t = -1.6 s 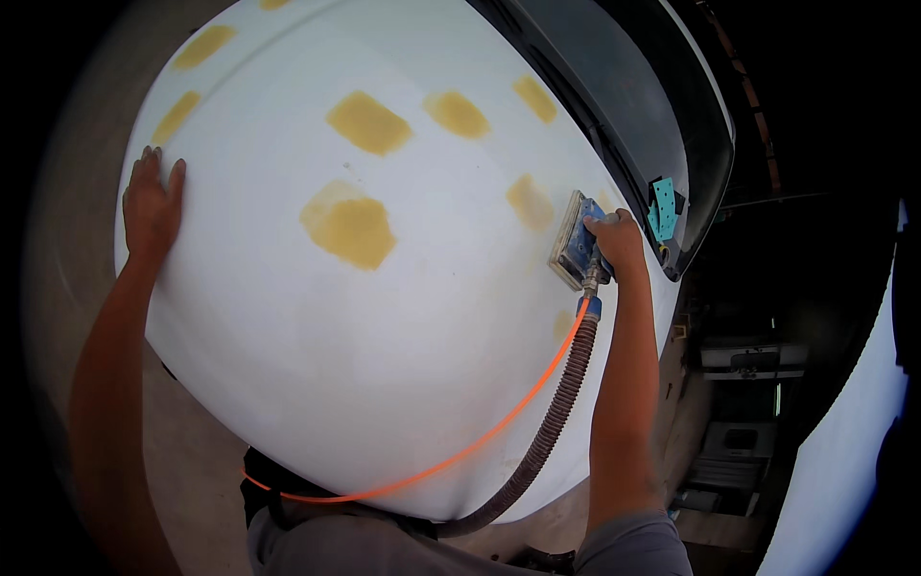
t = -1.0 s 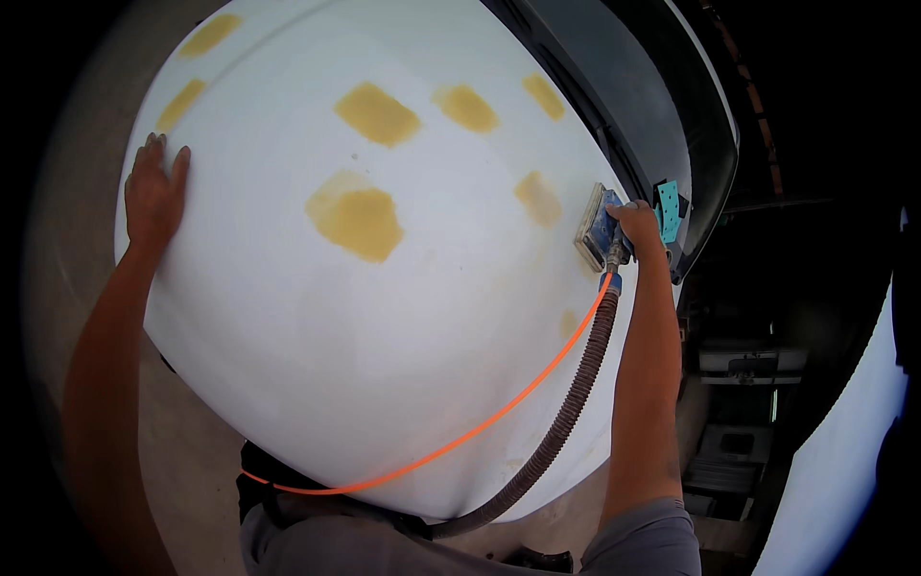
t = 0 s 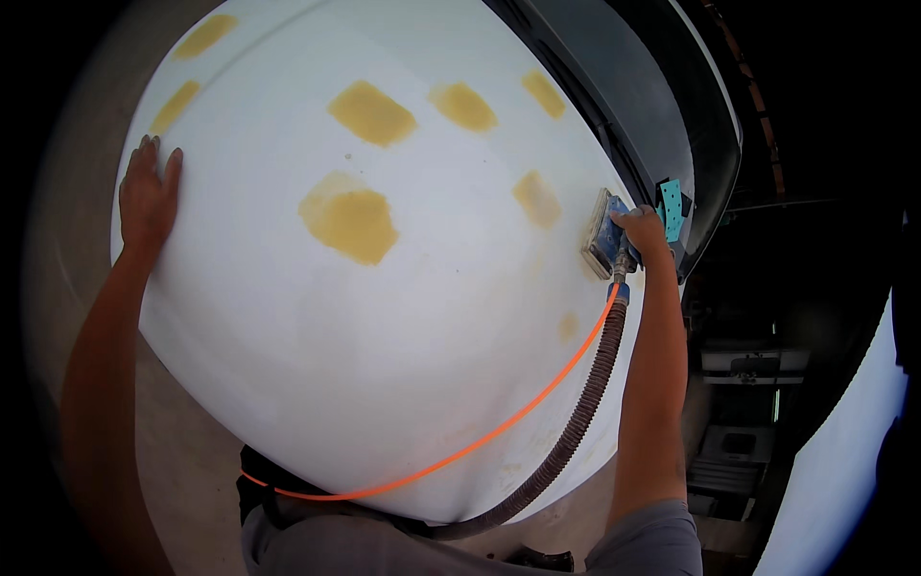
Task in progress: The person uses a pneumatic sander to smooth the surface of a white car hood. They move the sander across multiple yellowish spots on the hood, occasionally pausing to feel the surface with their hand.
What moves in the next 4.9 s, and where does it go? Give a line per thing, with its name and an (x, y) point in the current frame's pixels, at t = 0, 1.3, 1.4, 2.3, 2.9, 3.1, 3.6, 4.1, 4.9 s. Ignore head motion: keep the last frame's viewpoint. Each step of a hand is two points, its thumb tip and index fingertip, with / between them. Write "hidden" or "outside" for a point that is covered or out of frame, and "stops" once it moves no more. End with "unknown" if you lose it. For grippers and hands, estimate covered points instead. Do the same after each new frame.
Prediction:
blue pneumatic sander with hoses: (607, 235) (612, 242) (615, 239) (617, 250) (622, 247) (608, 259) (623, 251) (634, 255) (615, 238)
right hand: (610, 214)/(637, 208) (618, 222)/(642, 218) (622, 223)/(645, 219) (620, 232)/(644, 227) (623, 227)/(644, 225) (615, 240)/(642, 232) (625, 231)/(647, 227) (636, 224)/(639, 226) (624, 218)/(636, 220)

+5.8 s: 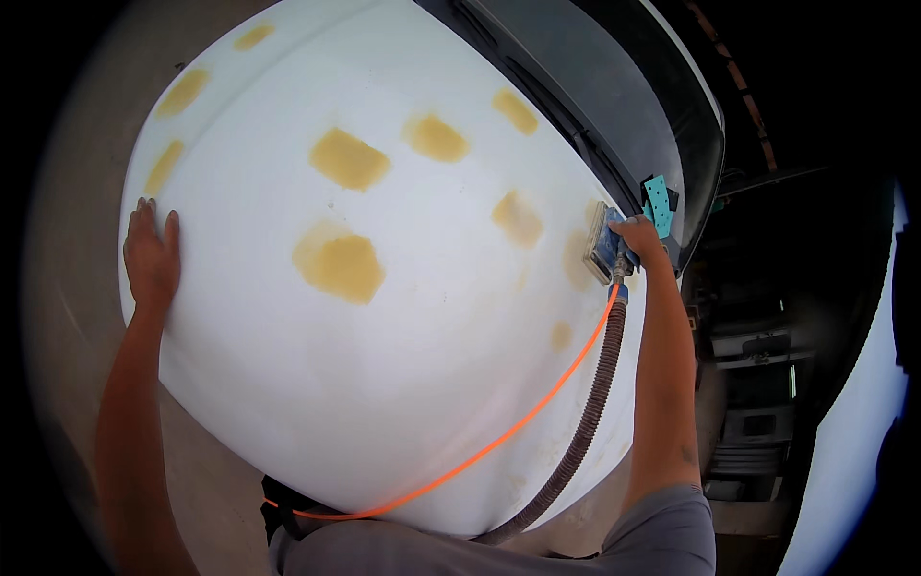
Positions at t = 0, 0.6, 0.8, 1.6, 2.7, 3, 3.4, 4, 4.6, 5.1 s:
blue pneumatic sander with hoses: (607, 245) (583, 229) (597, 245) (575, 233) (581, 236) (566, 233) (570, 228) (593, 238) stops
right hand: (606, 220)/(625, 217) (584, 213)/(610, 205) (594, 221)/(618, 217) (588, 216)/(600, 212) (589, 216)/(601, 212) (573, 213)/(591, 205) (578, 212)/(596, 208) (596, 219)/(608, 222) (592, 217)/(613, 219) (594, 226)/(617, 224)

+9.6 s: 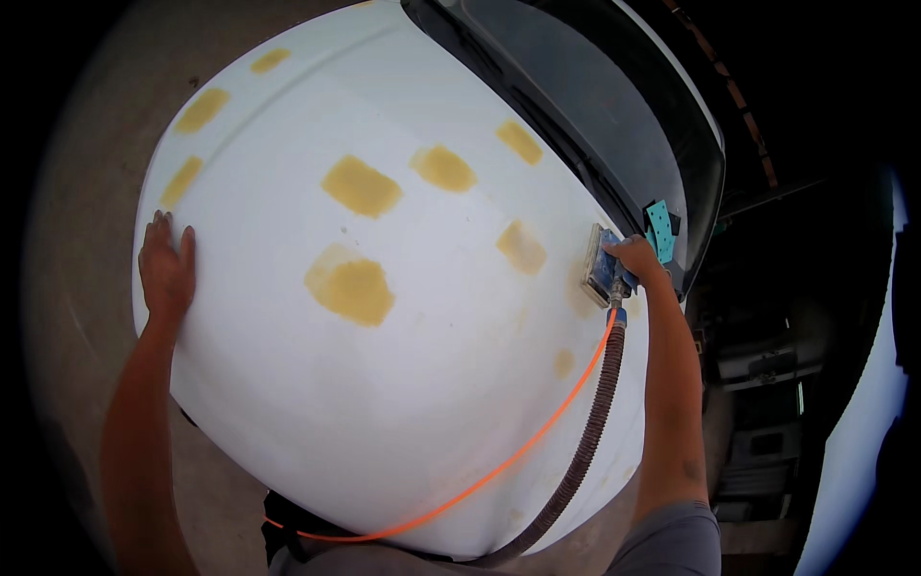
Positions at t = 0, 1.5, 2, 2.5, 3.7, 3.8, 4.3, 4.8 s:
right hand: (601, 253)/(621, 246) (602, 242)/(620, 246) (600, 239)/(618, 246) (599, 239)/(619, 244) (595, 235)/(613, 241) (597, 237)/(613, 245) (593, 246)/(617, 243) (597, 239)/(614, 253)

